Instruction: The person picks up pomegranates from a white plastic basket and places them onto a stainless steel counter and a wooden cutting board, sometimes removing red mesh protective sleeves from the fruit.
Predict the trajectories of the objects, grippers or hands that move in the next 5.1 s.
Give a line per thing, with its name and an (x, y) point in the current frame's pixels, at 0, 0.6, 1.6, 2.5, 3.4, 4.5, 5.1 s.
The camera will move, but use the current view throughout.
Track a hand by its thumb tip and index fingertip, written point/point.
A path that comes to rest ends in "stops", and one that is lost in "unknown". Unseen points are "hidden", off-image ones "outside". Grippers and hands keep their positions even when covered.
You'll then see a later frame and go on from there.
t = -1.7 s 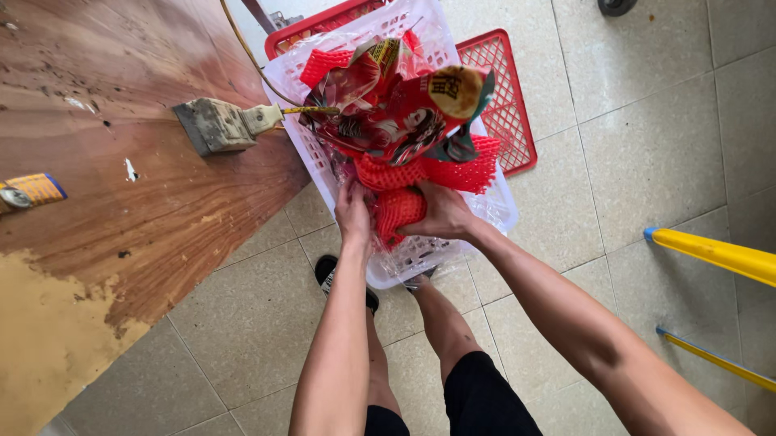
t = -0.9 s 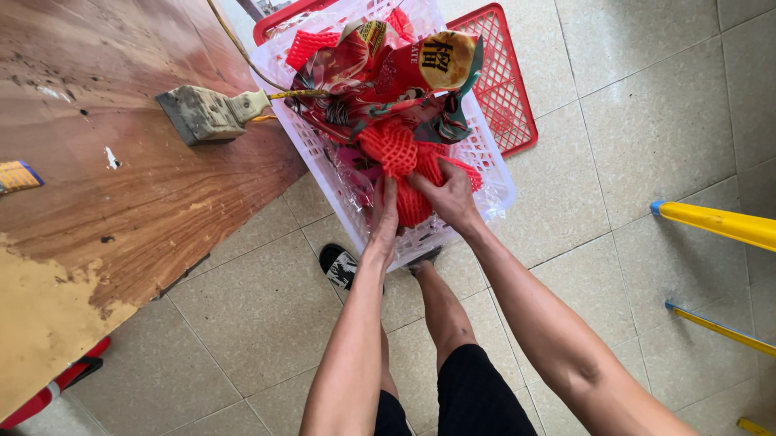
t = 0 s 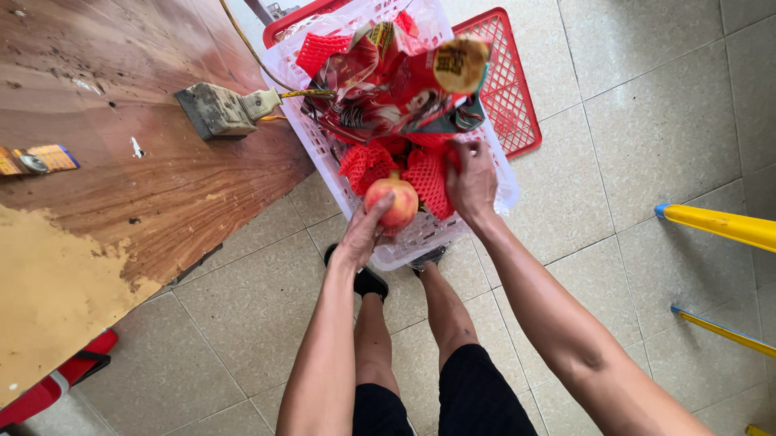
red-yellow pomegranate: (392, 202) (380, 178) (365, 211) hidden outside hidden hidden
red printed plastic bag: (394, 87) (394, 87) (394, 87) (394, 87) (394, 87) (394, 87) (356, 107)
left hand: (390, 199)/(392, 192) (350, 169)/(391, 166) (343, 201)/(381, 203) unknown
right hand: (452, 160)/(454, 144) (410, 209)/(411, 164) (412, 181)/(419, 172) (109, 223)/(107, 170) outside (419, 188)/(434, 127) (409, 134)/(432, 82)

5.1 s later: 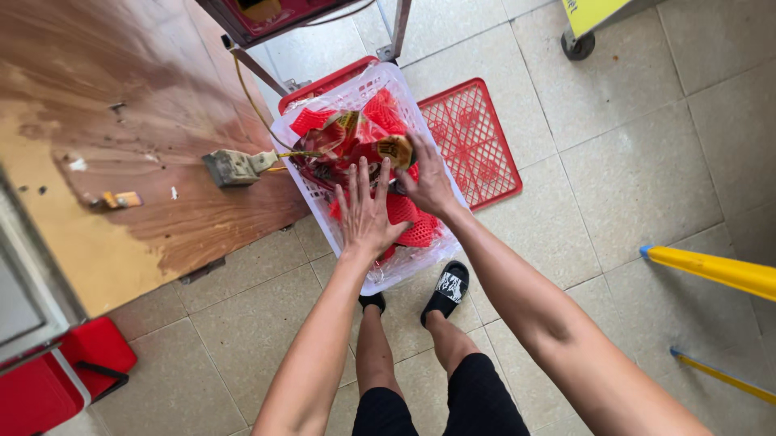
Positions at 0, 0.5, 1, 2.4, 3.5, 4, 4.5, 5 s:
yellow pomegranate: hidden hidden hidden (431, 207) (437, 205) (416, 199) (411, 198) (422, 206)
red printed plastic bag: (358, 151) (333, 178) (364, 217) (325, 174) (316, 161) (339, 167) stops
red mesh sleeve: hidden hidden hidden (426, 217) (440, 225) (410, 211) (384, 212) (385, 210)
red mesh sleeve: hidden hidden hidden (411, 175) (398, 194) (393, 158) (408, 158) (458, 148)
left hand: (409, 227)/(383, 160) (413, 167)/(416, 136) (373, 172)/(354, 175) (390, 173)/(384, 155) (381, 139)/(370, 132) (394, 205)/(386, 215) (395, 213)/(390, 206) (396, 211)/(365, 199)
right hand: (399, 173)/(415, 133) (389, 222)/(388, 204) (396, 172)/(407, 157) (438, 226)/(442, 225) (457, 235)/(465, 237) (414, 224)/(421, 222) (417, 193)/(421, 186) (421, 197)/(419, 191)

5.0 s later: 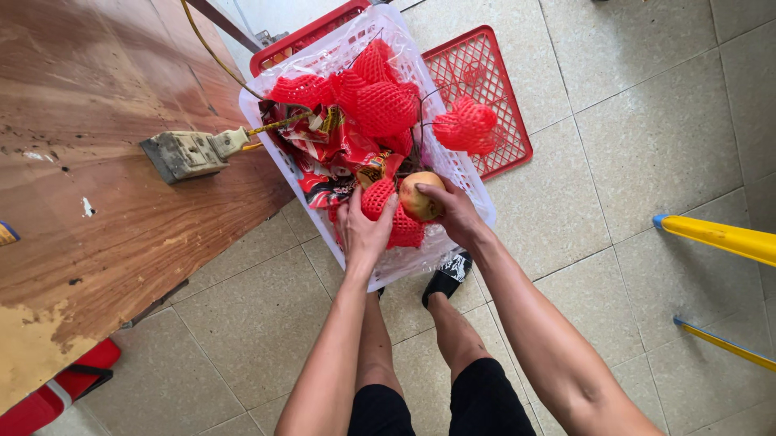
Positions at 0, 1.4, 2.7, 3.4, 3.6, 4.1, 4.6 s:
yellow pomegranate: (422, 195) (372, 228) (301, 288) hidden outside hidden hidden
left hand: (392, 202)/(356, 186) (376, 218)/(361, 206) (266, 310)/(296, 256) unknown
right hand: (421, 186)/(419, 176) (375, 198)/(380, 197) (390, 203)/(392, 190) (230, 232)/(235, 206) (223, 229)/(229, 206) (256, 220)/(260, 196) (342, 253)/(344, 247)

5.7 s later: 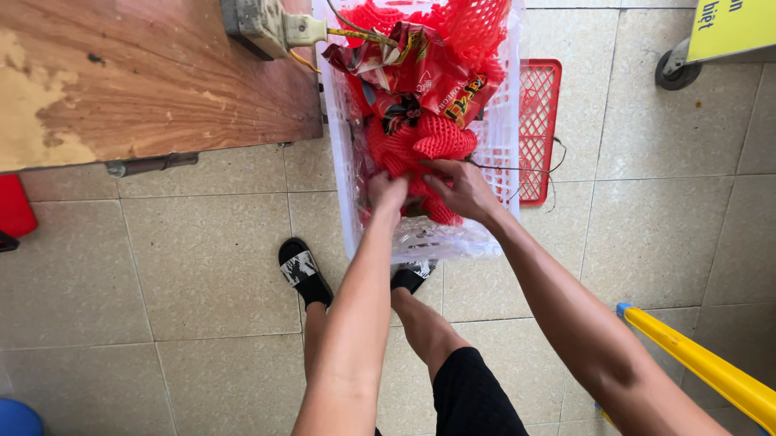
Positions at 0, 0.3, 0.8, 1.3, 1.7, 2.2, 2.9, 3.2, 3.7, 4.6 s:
large pink-yellow pomegranate: hidden hidden hidden (399, 150) (449, 185) (442, 168) (394, 185) (352, 225) hidden hidden
red mesh sleeve: hidden hidden hidden (398, 151) (446, 183) (443, 155) (465, 170) (485, 88) hidden hidden
thin leafy twig: (515, 168) (484, 174) (484, 174) (484, 174) hidden hidden hidden hidden hidden hidden
left hand: (409, 171)/(406, 166) (410, 114)/(407, 105) (405, 91)/(404, 83) (396, 90)/(398, 86) (401, 140)/(385, 121) (411, 174)/(397, 141) (344, 162)/(395, 150) (284, 194)/(370, 185) unknown
right hand: (428, 177)/(427, 166) (431, 194)/(436, 179) (400, 141)/(422, 129) (378, 165)/(420, 134) (443, 205)/(471, 156) (446, 181)/(469, 143) (520, 129)/(502, 119) (483, 110)/(486, 83) (408, 155)/(419, 124) (409, 184)/(413, 168)

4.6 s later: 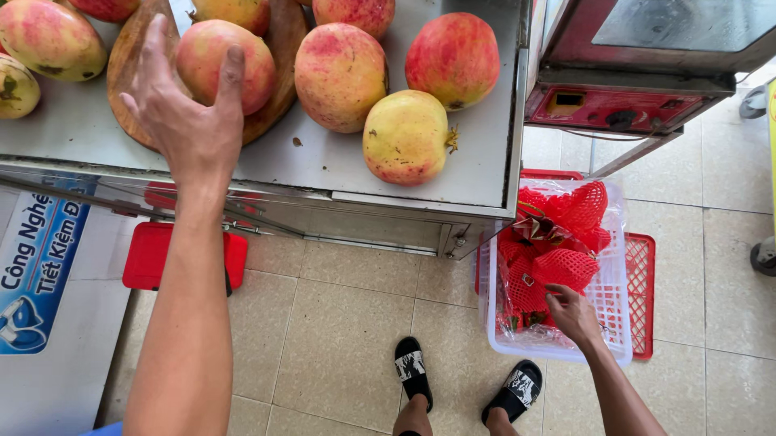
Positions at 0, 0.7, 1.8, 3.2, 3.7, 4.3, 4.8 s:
large pink-yellow pomegranate: (226, 67) hidden hidden hidden (254, 87) stops
yellow-pink pomegranate: hidden hidden (576, 305) (531, 301) (447, 308) (144, 37) (153, 54)
red mesh sleeve: hidden hidden (570, 306) (580, 276) hidden hidden hidden
left hand: (241, 50)/(157, 16) (572, 327)/(572, 322) (529, 285)/(516, 258) (510, 284)/(529, 292) (473, 337)/(427, 255) (177, 25)/(105, 11) (241, 90)/(219, 69)
right hand: (548, 295)/(549, 285) (553, 335)/(547, 333) (562, 318)/(579, 291) (580, 295)/(584, 268) (544, 308)/(552, 282) (535, 275)/(546, 249) (562, 287)/(560, 294)

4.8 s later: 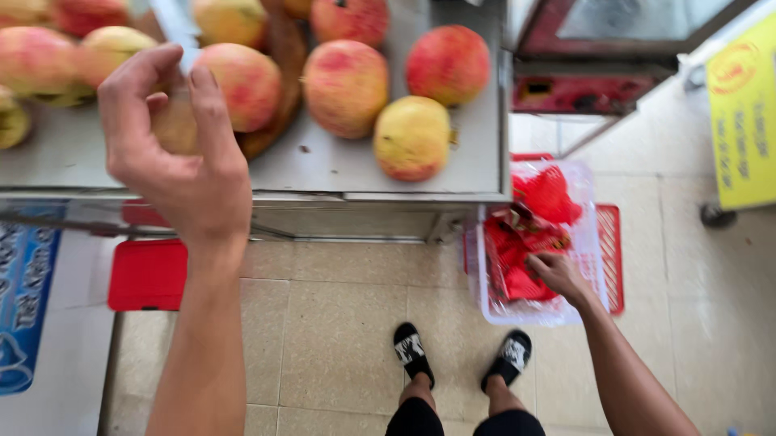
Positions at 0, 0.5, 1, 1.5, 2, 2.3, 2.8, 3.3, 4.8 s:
small yellow pomegranate: hidden hidden hidden hidden (546, 272) (548, 264) (541, 269) (511, 265) (528, 319)
pomegranate in red mesh: hidden hidden hidden hidden hidden hidden hidden (525, 285) (545, 277)
red mesh sleeve: hidden hidden hidden hidden (546, 270) (548, 261) (549, 254) (565, 271) hidden
left hand: (210, 88)/(185, 69) (569, 274)/(571, 272) (516, 283)/(508, 285) (505, 292)/(493, 271) (516, 261)/(499, 255) (533, 248)/(526, 246) (556, 271)/(529, 249) (504, 251)/(510, 254) (539, 281)/(533, 275)
right hand: (531, 257)/(530, 263) (547, 297)/(544, 296) (530, 284)/(533, 281) (523, 297)/(527, 271) (546, 276)/(549, 251) (541, 276)/(560, 242) (566, 245)/(559, 244) (562, 259)/(560, 254) (565, 267)/(548, 255)

